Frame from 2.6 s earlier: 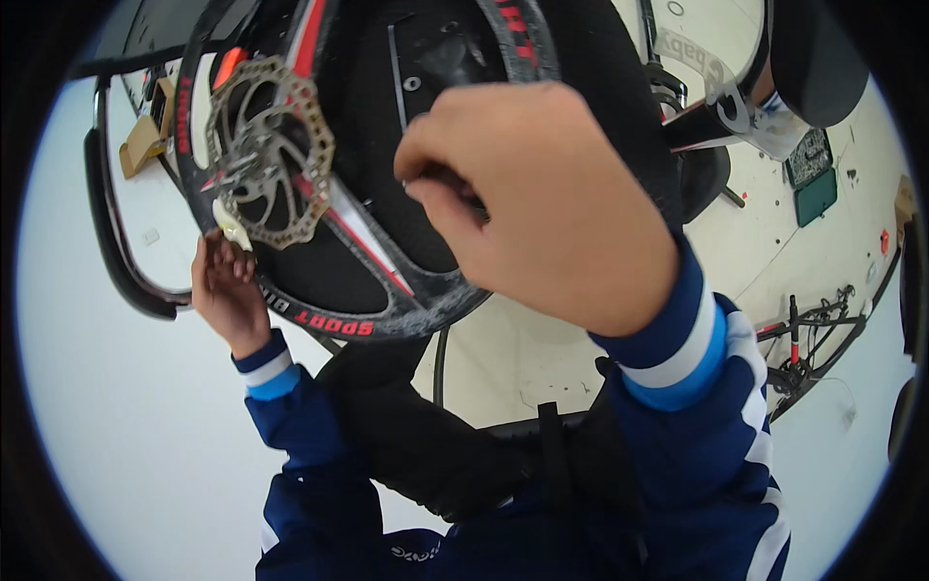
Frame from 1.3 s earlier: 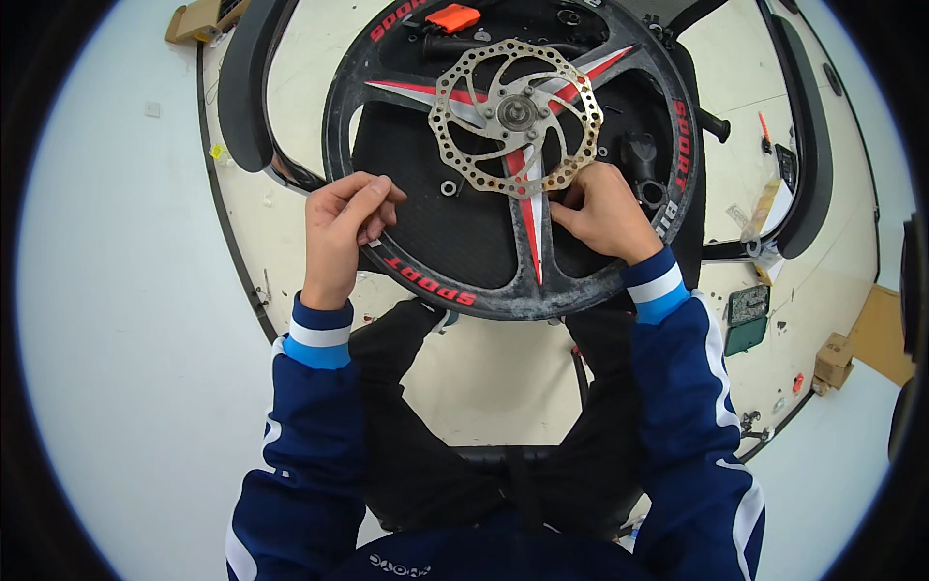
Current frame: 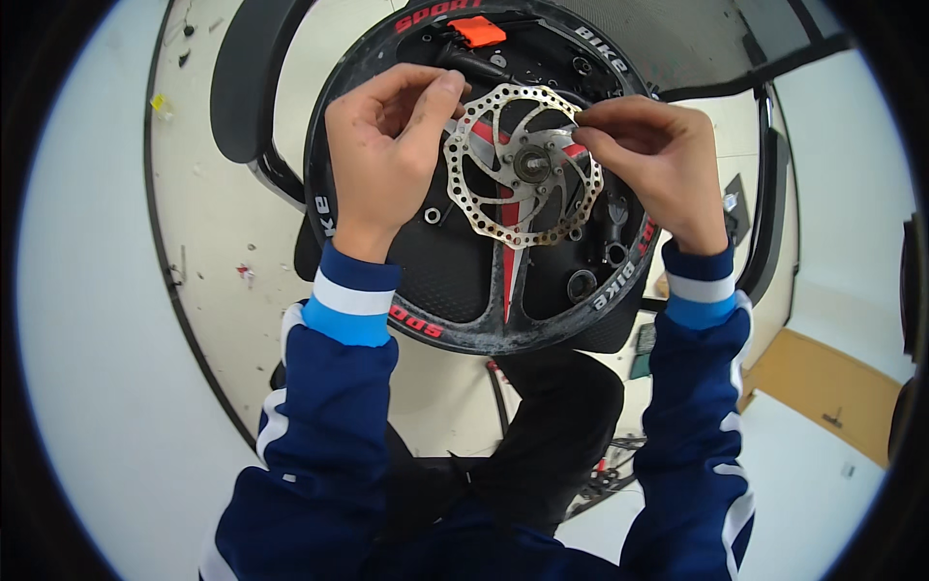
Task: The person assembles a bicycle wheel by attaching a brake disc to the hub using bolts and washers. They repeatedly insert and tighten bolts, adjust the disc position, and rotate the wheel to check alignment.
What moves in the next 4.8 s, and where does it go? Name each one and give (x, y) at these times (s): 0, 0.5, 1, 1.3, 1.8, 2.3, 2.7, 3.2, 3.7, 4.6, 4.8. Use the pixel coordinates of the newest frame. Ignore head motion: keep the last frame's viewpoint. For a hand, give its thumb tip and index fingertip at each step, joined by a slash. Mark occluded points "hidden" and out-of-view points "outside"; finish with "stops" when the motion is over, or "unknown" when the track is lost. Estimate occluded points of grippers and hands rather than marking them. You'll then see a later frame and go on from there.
small rotor bolt: (576, 125) (534, 144) (533, 143) (533, 142) (551, 138) (556, 134) (548, 117) (547, 139) (542, 141) (538, 133) (543, 120)
left hand: (456, 82)/(461, 85) (411, 103)/(423, 102) (415, 126)/(426, 128) (402, 141)/(415, 143) (390, 143)/(404, 152) (398, 142)/(411, 148) (414, 140)/(426, 146) (428, 142)/(439, 145) stops
right hand: (584, 136)/(581, 120) (551, 142)/(541, 131) (544, 137)/(539, 125) (541, 136)/(548, 125) (564, 138)/(556, 123) (569, 132)/(565, 123) (560, 120)/(557, 103) (560, 139)/(553, 123) (551, 140)/(556, 121) (540, 134)/(564, 124) (548, 125)/(567, 118)

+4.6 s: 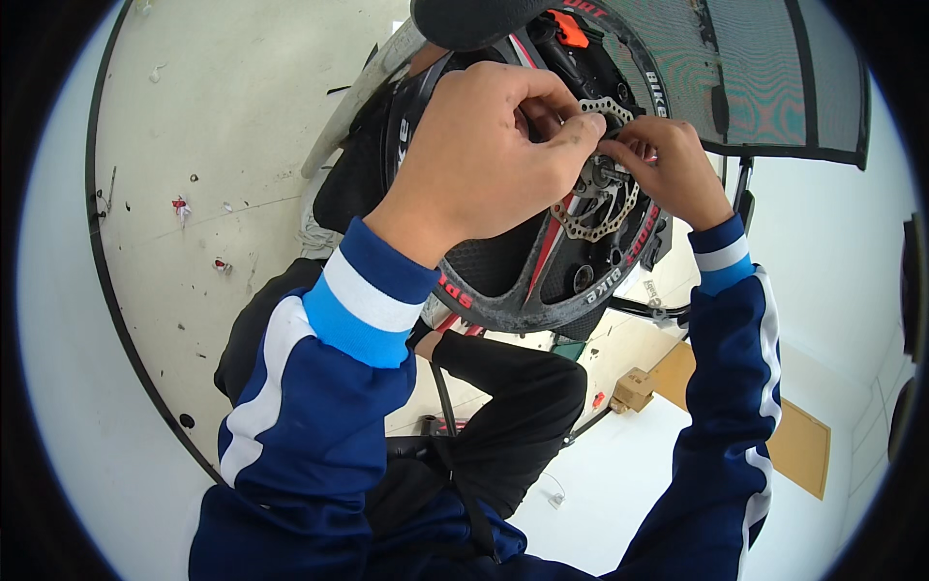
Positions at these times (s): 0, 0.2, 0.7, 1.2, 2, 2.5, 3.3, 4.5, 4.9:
small rotor bolt: (601, 144) (609, 135) (606, 145) (610, 148) (614, 160) stops
small rotor bolt: hidden hidden hidden hidden (616, 239) (642, 152) (607, 150) stops
left hand: (588, 130)/(579, 132) (585, 131)/(576, 134) (588, 128)/(580, 134) (590, 133)/(581, 135) (612, 230)/(610, 236) (614, 127)/(606, 137) (560, 96)/(532, 133) (559, 106)/(516, 133) (561, 101)/(523, 147)
right hand: (607, 146)/(622, 144) (615, 142)/(626, 140) (619, 153)/(615, 135) (625, 150)/(623, 135) (614, 249)/(623, 232) (651, 165)/(651, 146) (621, 157)/(615, 144) (555, 267)/(560, 252) (589, 264)/(594, 250)

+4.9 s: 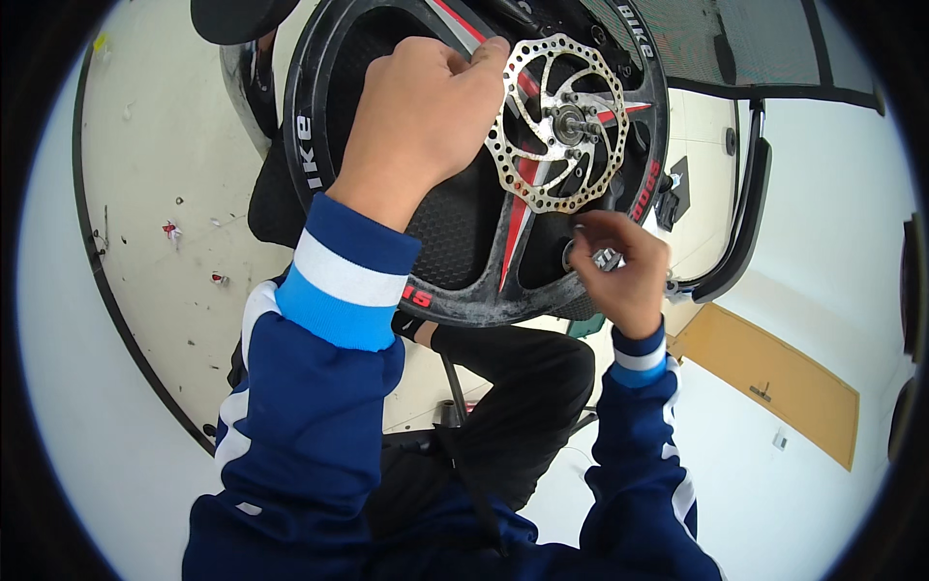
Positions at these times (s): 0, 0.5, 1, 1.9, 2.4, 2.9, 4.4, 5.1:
black L-shaped hex key: hidden hidden hidden hidden hidden (460, 157) hidden (666, 131)
small rotor bolt: (578, 228) (584, 170) (574, 149) (561, 142) (560, 135) hidden hidden hidden
left hand: (499, 48)/(469, 112) (496, 49)/(468, 106) (496, 46)/(461, 107) (506, 30)/(476, 98) (507, 31)/(476, 97) (472, 24)/(454, 85) (658, 147)/(668, 116) (641, 139)/(645, 118)
right hand: (578, 238)/(583, 220) (573, 180)/(592, 157) (575, 163)/(588, 147) (560, 153)/(577, 139) (567, 152)/(575, 142) (601, 210)/(605, 206) (620, 149)/(617, 135) (597, 150)/(601, 140)

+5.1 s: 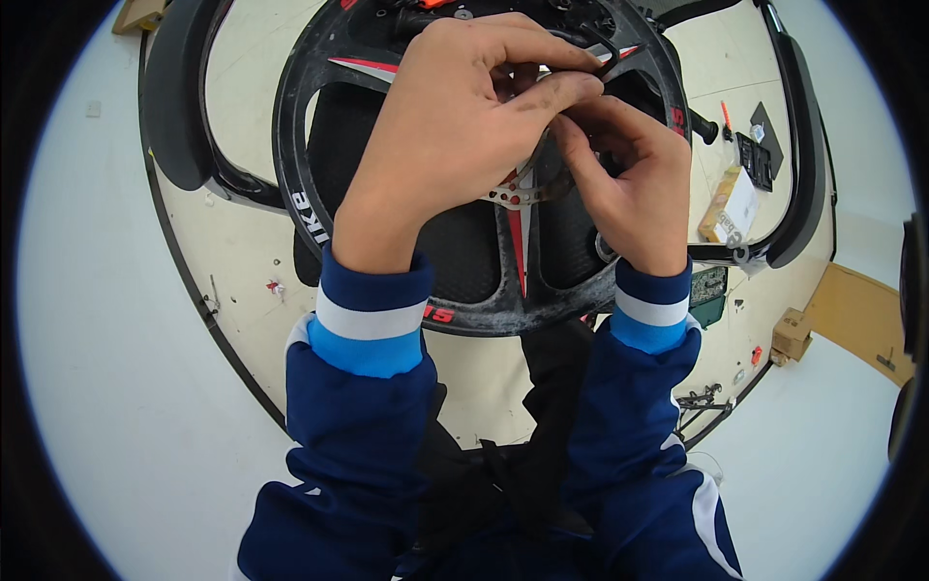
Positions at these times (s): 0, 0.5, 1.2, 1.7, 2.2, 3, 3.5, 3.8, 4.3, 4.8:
black L-shaped hex key: (598, 67) (598, 79) (641, 87) (666, 104) (657, 103) (651, 112) (624, 104) (607, 103) stops
left hand: (580, 90)/(581, 64) (578, 113)/(577, 83) (536, 124)/(533, 98) (436, 211)/(426, 195) (439, 204)/(432, 198) (516, 146)/(519, 125) (515, 147)/(520, 126) (520, 148)/(528, 126) (511, 148)/(523, 123) (512, 147)/(523, 122)
right hand: (557, 123)/(564, 111) (560, 126)/(564, 110) (588, 110)/(585, 95) (623, 105)/(617, 93) (607, 105)/(603, 94) (608, 124)/(600, 107) (584, 116)/(580, 97) (567, 119)/(565, 100) stops

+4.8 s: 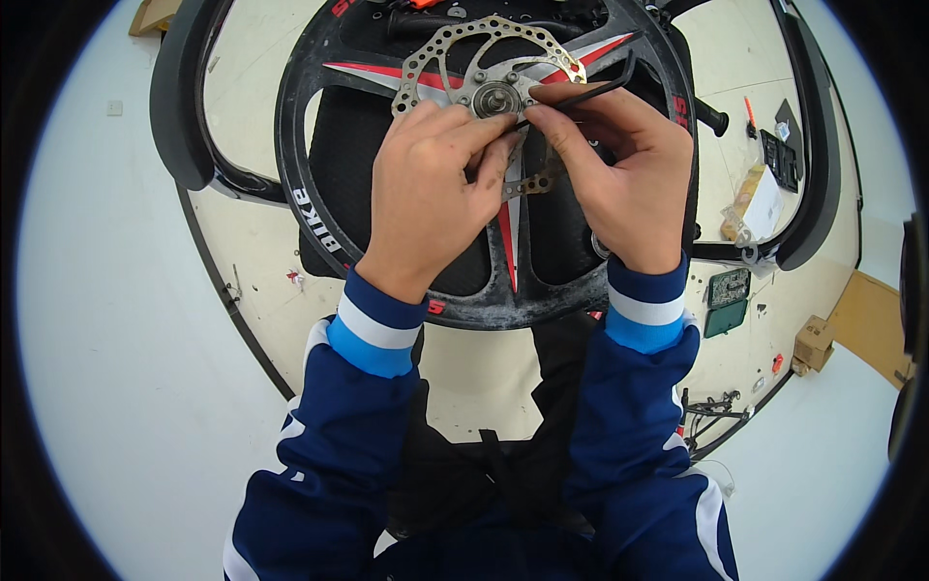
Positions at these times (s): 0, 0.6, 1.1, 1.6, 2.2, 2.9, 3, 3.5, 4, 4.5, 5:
black L-shaped hex key: (584, 96) (580, 93) (573, 92) (568, 87) (551, 90) (542, 70) (543, 75) (561, 69) (569, 67) (555, 82) (533, 67)
left hand: (499, 142)/(509, 116) (498, 146)/(508, 119) (498, 138)/(508, 118) (502, 143)/(509, 122) (503, 137)/(507, 116) (517, 125)/(516, 102) (518, 124)/(519, 101) (518, 114)/(524, 92) (524, 124)/(523, 101) (510, 124)/(517, 97) (501, 115)/(502, 91)
right hand: (543, 116)/(544, 93) (536, 117)/(545, 98) (533, 114)/(535, 90) (533, 114)/(542, 97) (525, 109)/(529, 80) (526, 99)/(535, 62) (536, 102)/(538, 66) (538, 89)/(538, 54) (542, 83)/(552, 41) (563, 79)/(549, 36) (545, 54)/(559, 15)

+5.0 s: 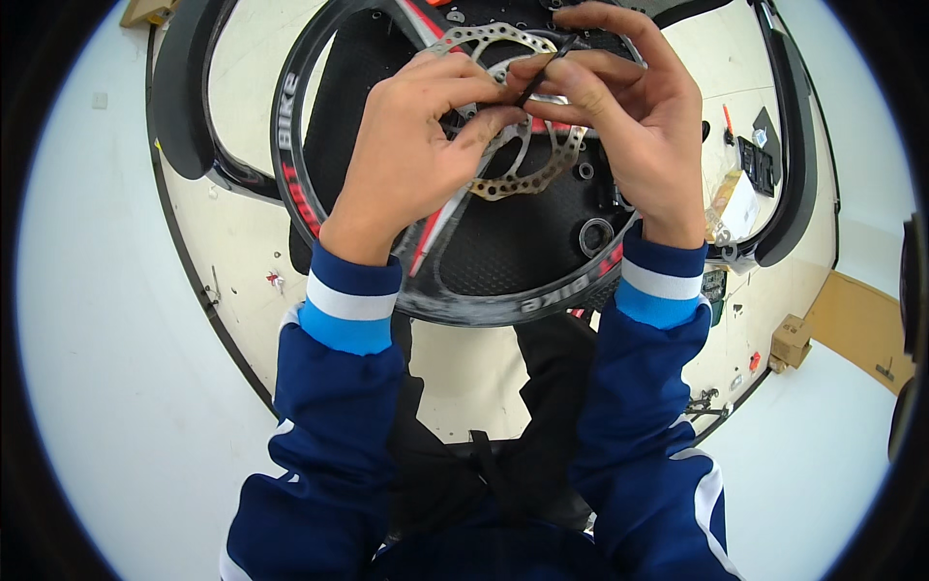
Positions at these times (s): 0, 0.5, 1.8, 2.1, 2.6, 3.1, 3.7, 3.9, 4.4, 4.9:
black L-shaped hex key: (543, 74) (530, 55) (563, 76) (551, 68) (551, 63) (555, 53) (544, 85) (531, 81) (542, 88) (542, 86)
left hand: (504, 118)/(506, 94) (487, 110)/(493, 90) (513, 108)/(513, 87) (508, 109)/(516, 85) (510, 111)/(521, 88) (522, 110)/(521, 87) (516, 113)/(520, 89) (511, 110)/(513, 87) (513, 114)/(508, 86) (498, 112)/(501, 76)
right hand: (558, 63)/(569, 27) (520, 81)/(516, 52) (531, 82)/(535, 55) (536, 80)/(540, 62) (537, 72)/(540, 53) (548, 65)/(539, 42) (554, 69)/(531, 49) (540, 68)/(526, 42) (568, 79)/(535, 56) (581, 64)/(537, 51)

